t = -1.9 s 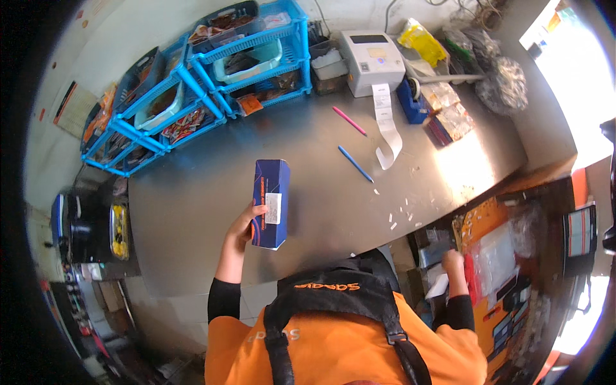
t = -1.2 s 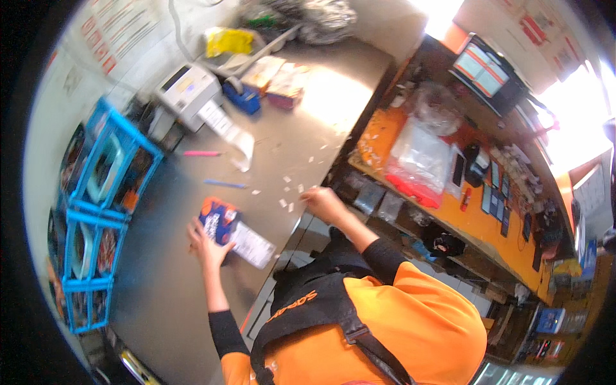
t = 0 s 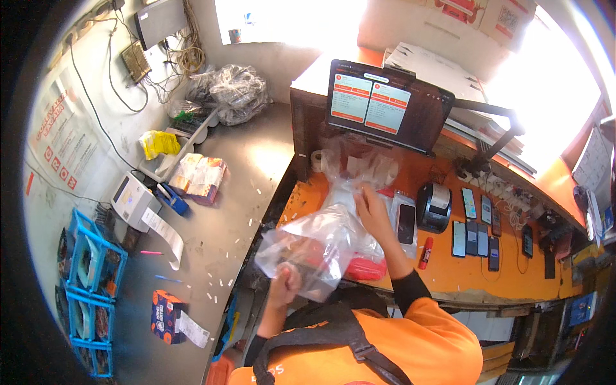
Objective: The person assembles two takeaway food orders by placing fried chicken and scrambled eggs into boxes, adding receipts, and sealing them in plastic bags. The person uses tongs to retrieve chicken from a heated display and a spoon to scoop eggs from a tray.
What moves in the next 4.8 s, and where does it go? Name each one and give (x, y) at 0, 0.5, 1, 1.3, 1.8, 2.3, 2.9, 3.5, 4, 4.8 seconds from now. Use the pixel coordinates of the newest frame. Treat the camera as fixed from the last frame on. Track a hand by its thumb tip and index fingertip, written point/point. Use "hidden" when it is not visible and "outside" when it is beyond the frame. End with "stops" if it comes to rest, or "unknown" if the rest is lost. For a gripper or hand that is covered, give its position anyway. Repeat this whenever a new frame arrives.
blue and orange takeaway box: (168, 317) (168, 317) (168, 317) (168, 317) (168, 317) (168, 317) (169, 317) (160, 331) (189, 320) (173, 299)
white paper receipt: (193, 330) (193, 330) (193, 330) (193, 330) (193, 330) (193, 330) (184, 327) (175, 324) (174, 318) (174, 318)
clear plastic bag: (310, 248) (273, 293) (266, 278) (267, 290) (283, 271) (221, 323) (207, 315) (211, 313) (199, 320) (172, 312)
left hand: (286, 271)/(293, 265) (265, 293)/(260, 293) (288, 282)/(282, 278) (228, 290)/(224, 294) (268, 304)/(257, 298) (212, 353)/(201, 342) (208, 340)/(191, 328) (210, 344)/(192, 329) (182, 336)/(176, 326) (160, 368)/(157, 357)
right hand: (353, 196)/(351, 181) (323, 202)/(324, 184) (282, 283)/(284, 284) (305, 253)/(298, 256) (303, 235)/(302, 225) (242, 299)/(227, 289) (175, 328)/(156, 329) (191, 335)/(153, 317) (216, 324)/(184, 322) (148, 199)/(144, 200)

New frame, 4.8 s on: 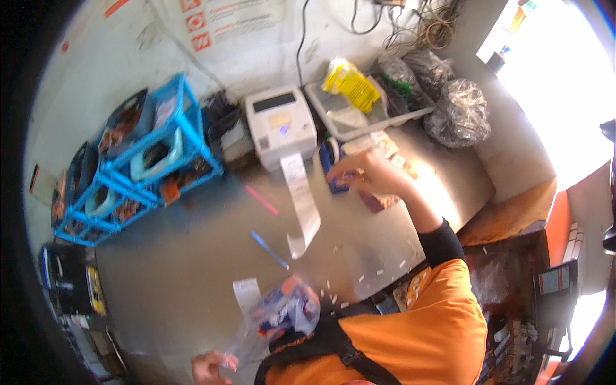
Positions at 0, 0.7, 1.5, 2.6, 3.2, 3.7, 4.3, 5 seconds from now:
blue and orange takeaway box: (288, 310) (284, 307) (274, 320) (249, 348) (263, 335) (282, 311) (284, 310) (284, 306)
white paper receipt: (247, 294) (247, 294) (247, 294) (248, 311) (274, 312) (291, 307) (286, 307) (276, 312)
clear plastic bag: (274, 320) (278, 311) (272, 329) (253, 355) (271, 325) (280, 318) (282, 321) (287, 317)
wrapped black plastic cutlery: hidden hidden (291, 231) (241, 354) (248, 355) (252, 357) hidden hidden
left hand: (227, 379)/(224, 360) (191, 348)/(200, 347) outside/(212, 348) outside/(237, 363) outside/(244, 361) outside/(251, 362) (260, 378)/(252, 357) (265, 384)/(266, 367)
right hand: (344, 184)/(334, 177) (362, 119)/(364, 118) (372, 212)/(342, 211) (281, 325)/(264, 316) (291, 307)/(283, 283) (303, 310)/(306, 304) (314, 328)/(310, 325) (326, 317)/(328, 316)

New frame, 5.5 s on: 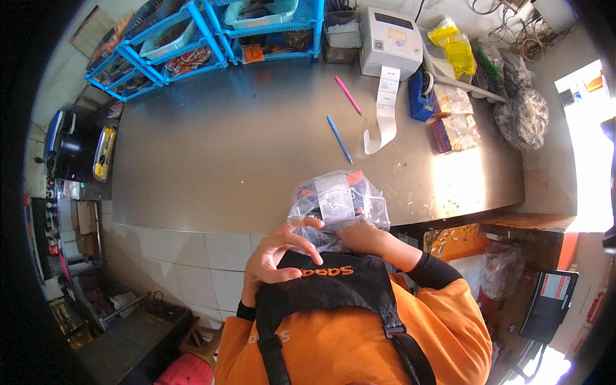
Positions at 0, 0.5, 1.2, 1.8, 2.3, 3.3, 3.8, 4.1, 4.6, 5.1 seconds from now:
blue and orange takeaway box: (333, 199) (341, 208) (326, 212) (331, 212) (332, 223) (333, 206) (333, 198) (329, 197) (333, 198) (320, 204)
white paper receipt: (334, 197) (340, 209) (321, 221) (331, 204) (333, 205) (331, 191) (332, 183) (326, 183) (330, 181) (324, 189)
clear plastic bag: (339, 207) (338, 217) (324, 220) (332, 222) (338, 231) (333, 209) (331, 202) (328, 201) (331, 204) (317, 206)
left hand: (301, 278)/(312, 250) (295, 277)/(304, 245) (289, 260)/(288, 218) (337, 255)/(354, 226) (349, 235)/(358, 229) (346, 219)/(342, 218) (337, 206)/(337, 177) (340, 206)/(348, 177) (341, 201)/(336, 201) (358, 164)/(349, 177)
right hand: (348, 243)/(346, 240) (355, 248)/(357, 239) (365, 240)/(364, 240) (335, 228)/(332, 218) (374, 236)/(365, 200) (343, 194)/(343, 187) (348, 203)/(348, 196) (343, 198)/(345, 187) (344, 216)/(342, 205) (336, 211)/(335, 189)

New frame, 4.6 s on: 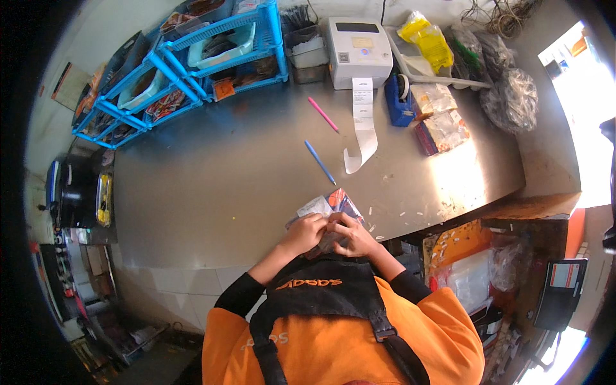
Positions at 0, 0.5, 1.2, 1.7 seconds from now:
blue and orange takeaway box: (324, 219) (313, 226) (319, 229) (319, 229)
clear plastic bag: (324, 224) (311, 229) (317, 231) (317, 231)
left hand: (329, 225)/(325, 225) (340, 186)/(333, 200) (361, 132)/(360, 130) (325, 148)/(329, 131)
right hand: (335, 238)/(330, 229) (326, 235)/(321, 214) (371, 122)/(368, 116) (340, 218)/(328, 206)

